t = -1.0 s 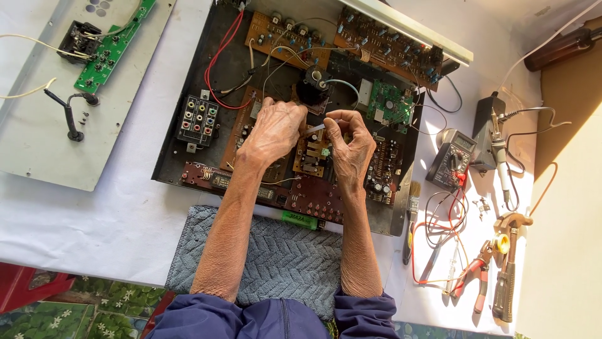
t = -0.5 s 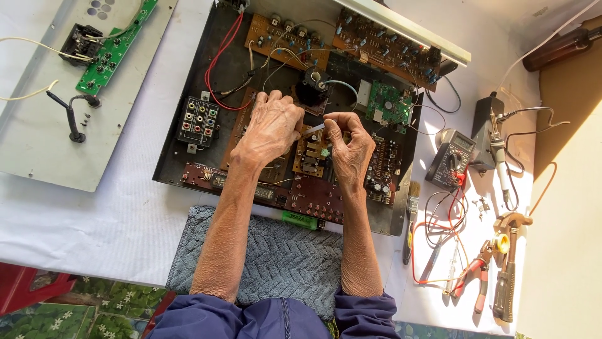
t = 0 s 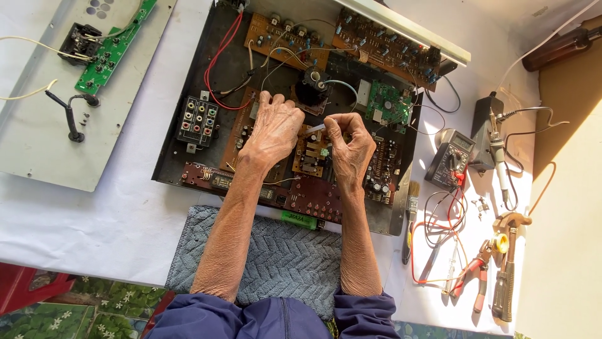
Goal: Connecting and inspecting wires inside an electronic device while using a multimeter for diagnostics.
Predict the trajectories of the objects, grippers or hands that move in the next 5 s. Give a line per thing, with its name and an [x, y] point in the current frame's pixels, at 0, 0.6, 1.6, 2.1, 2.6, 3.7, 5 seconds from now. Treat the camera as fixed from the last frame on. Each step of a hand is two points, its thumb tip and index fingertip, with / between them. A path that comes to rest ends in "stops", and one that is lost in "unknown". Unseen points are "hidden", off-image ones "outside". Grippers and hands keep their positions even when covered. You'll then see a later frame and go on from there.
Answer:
small pale plastic tube tool: [317, 128] [318, 128] [313, 130] [312, 130] [314, 129] [315, 128] [301, 115]
left hand: [294, 137]/[291, 132] [292, 135]/[290, 135] [291, 135]/[295, 135] [291, 136]/[294, 138] [294, 137]/[293, 138] [299, 136]/[295, 134] [306, 126]/[305, 123]
right hand: [326, 117]/[327, 121] [328, 115]/[332, 123] [319, 118]/[328, 126] [317, 119]/[323, 124] [322, 118]/[326, 121] [321, 118]/[326, 123] [475, 266]/[472, 269]

